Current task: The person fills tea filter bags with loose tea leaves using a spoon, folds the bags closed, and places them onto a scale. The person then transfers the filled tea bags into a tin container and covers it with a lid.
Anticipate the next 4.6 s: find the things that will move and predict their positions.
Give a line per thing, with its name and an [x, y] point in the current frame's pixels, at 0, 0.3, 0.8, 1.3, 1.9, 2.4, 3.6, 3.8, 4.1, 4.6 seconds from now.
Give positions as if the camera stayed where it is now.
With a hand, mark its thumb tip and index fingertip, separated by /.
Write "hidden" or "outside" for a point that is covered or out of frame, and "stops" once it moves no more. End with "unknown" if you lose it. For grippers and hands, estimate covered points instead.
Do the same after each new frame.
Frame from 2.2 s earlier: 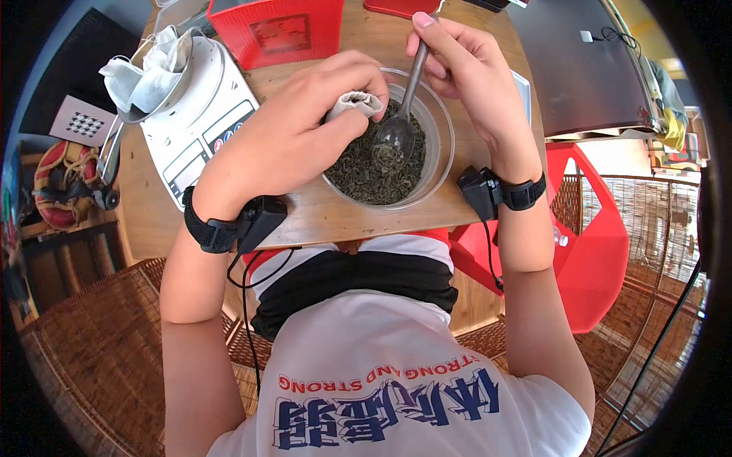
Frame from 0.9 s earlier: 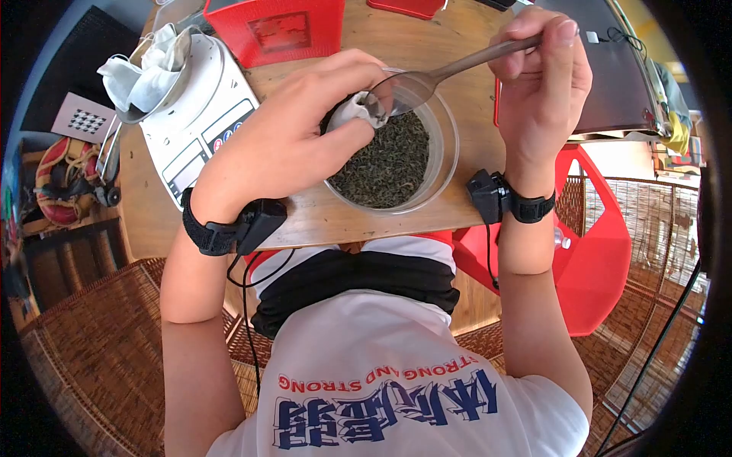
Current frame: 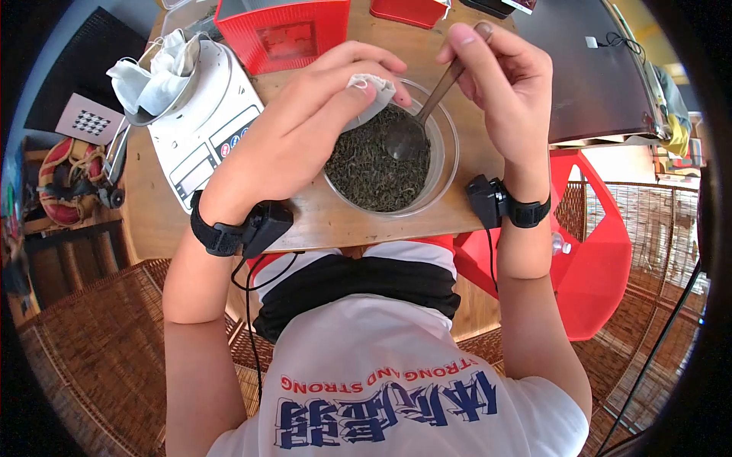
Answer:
white tea filter bag: [369, 98] [358, 87] [377, 103] [390, 107] [378, 113] [383, 113] [397, 111] [398, 121] [370, 139] [399, 115]
metal spoon: [426, 111] [417, 97] [412, 70] stops
left hand: [374, 87]/[396, 104] [368, 62]/[393, 59] [377, 85]/[370, 38] [376, 87]/[376, 53] [372, 92]/[383, 80] [372, 95]/[388, 84] [362, 75]/[374, 46] [367, 81]/[378, 60] [390, 109]/[403, 91] [362, 79]/[373, 62]
right hand: [454, 34]/[440, 53] [423, 55]/[427, 25] [414, 97]/[412, 58] [424, 84]/[427, 67] [417, 94]/[425, 84] [418, 110]/[439, 98] [434, 103]/[444, 91] [435, 114]/[445, 94] [413, 129]/[422, 105] [417, 127]/[425, 111]

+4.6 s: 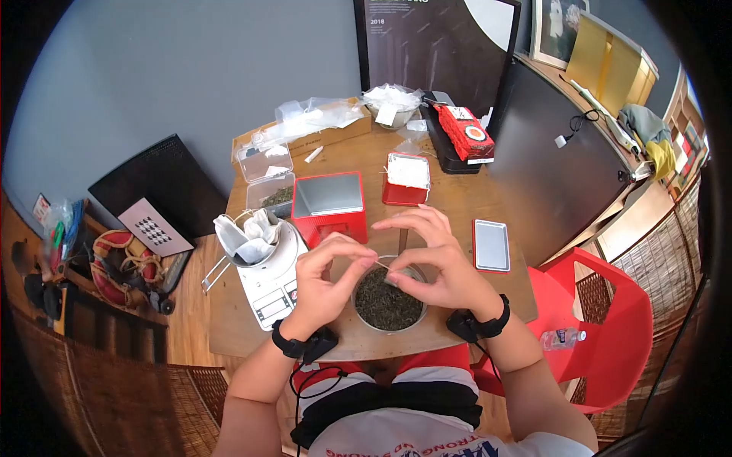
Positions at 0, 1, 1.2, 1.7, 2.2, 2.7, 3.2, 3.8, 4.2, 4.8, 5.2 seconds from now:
white tea filter bag: [395, 275] [404, 272] [414, 287] [325, 247] [248, 221] stops
metal spoon: [403, 241] [403, 241] [403, 241] [403, 241] [403, 241] [403, 241] [403, 241] [401, 283] [394, 280] [394, 280] [422, 269]
round clear tub of tea leaves: [390, 298] [390, 298] [390, 298] [390, 298] [390, 298] [390, 298] [390, 298] [391, 295] [396, 295] [410, 293] [424, 288]
red-rimmed rectangular tin lid: [491, 246] [491, 246] [491, 246] [491, 246] [491, 246] [491, 246] [491, 246] [491, 246] [487, 242] [482, 304] [480, 278]
left hand: [369, 262]/[372, 254] [380, 276]/[369, 245] [418, 304]/[404, 268] [331, 266]/[323, 251] [236, 209]/[225, 183] [385, 257]/[377, 270] [378, 258]/[368, 276] [376, 257]/[355, 275] [379, 257]/[361, 279] [390, 269]/[388, 282] [391, 271]/[403, 272]
right hand: [395, 281]/[398, 273] [415, 268]/[407, 273] [419, 276]/[406, 282] [454, 218]/[422, 216] [453, 210]/[418, 202] [450, 189]/[450, 178] [422, 205]/[416, 190] [404, 263]/[408, 259] [466, 280]/[484, 242] [468, 350]/[474, 314] [459, 322]/[475, 264]

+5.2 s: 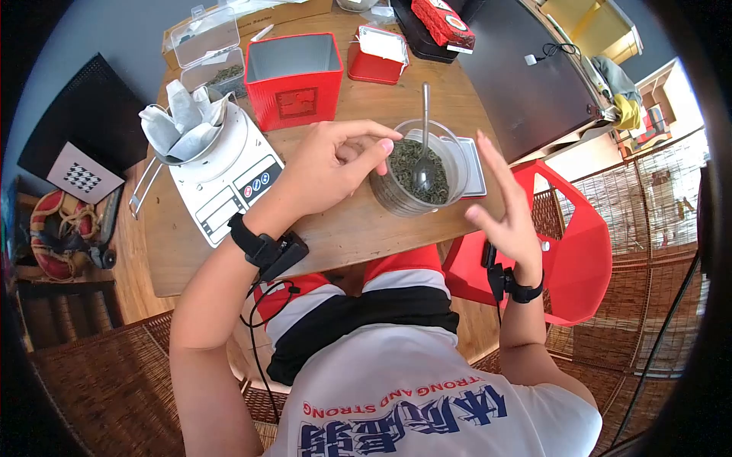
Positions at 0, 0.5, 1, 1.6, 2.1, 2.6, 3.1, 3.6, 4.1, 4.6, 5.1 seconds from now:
left hand: [388, 141]/[398, 146] [297, 110]/[333, 135] [258, 164]/[261, 182] [151, 160]/[127, 209] [132, 130]/[109, 155] unknown
right hand: [463, 210]/[479, 143] [593, 163]/[591, 113] unknown

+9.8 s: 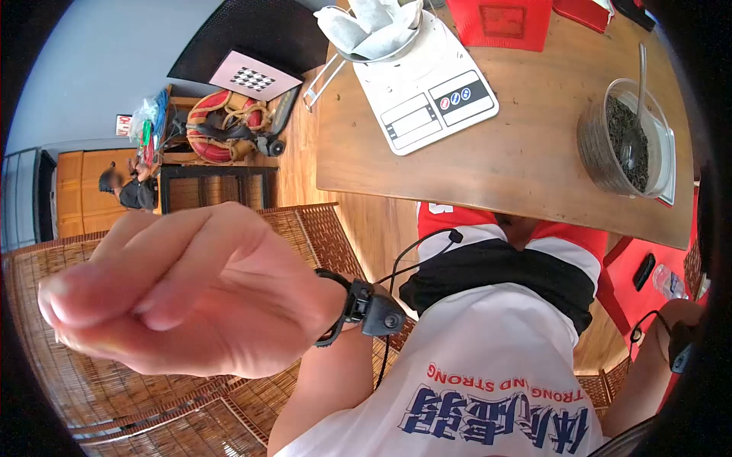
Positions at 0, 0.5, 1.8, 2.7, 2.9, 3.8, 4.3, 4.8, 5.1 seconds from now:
left hand: [91, 336]/[71, 331] [298, 295]/[209, 301] [275, 294]/[240, 281] [229, 324]/[201, 306] [229, 343]/[200, 314] [256, 360]/[222, 329] [269, 328]/[235, 301] [318, 235]/[306, 221] [344, 230]/[341, 218]

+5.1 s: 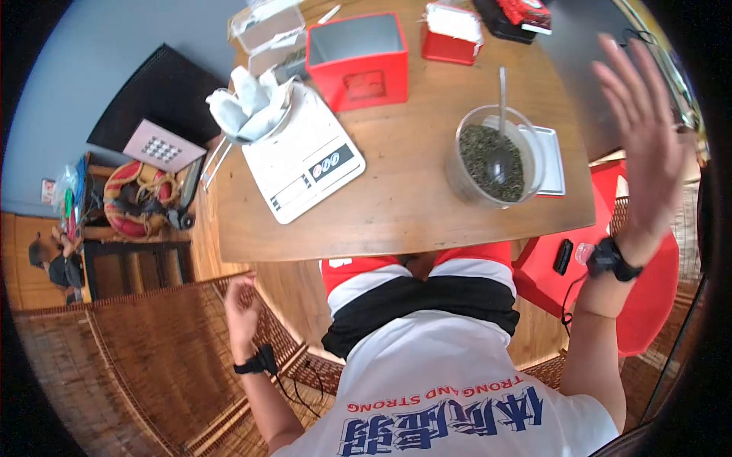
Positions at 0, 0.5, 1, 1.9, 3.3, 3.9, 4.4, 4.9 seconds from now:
metal spoon: [502, 131] [505, 136] [486, 118] [486, 118] [509, 41] outside outside outside
round clear tub of tea leaves: [495, 158] [492, 162] [480, 154] [480, 154] [495, 73] outside [344, 16] [344, 16]
large open red tin: [358, 61] [358, 61] [358, 61] [358, 61] [358, 61] [358, 61] [358, 61] [419, 104]
left hand: [258, 296]/[253, 285] [316, 272]/[315, 273] [303, 207]/[302, 205] [294, 210]/[293, 207] [299, 230]/[297, 224] [298, 225]/[295, 217] [289, 310]/[288, 305] [397, 278]/[378, 279]
right hand: [687, 124]/[631, 49] [497, 221]/[520, 94] [507, 159]/[513, 37] [463, 41]/outside [512, 97]/[525, 92] outside outside [474, 124]/[470, 112]

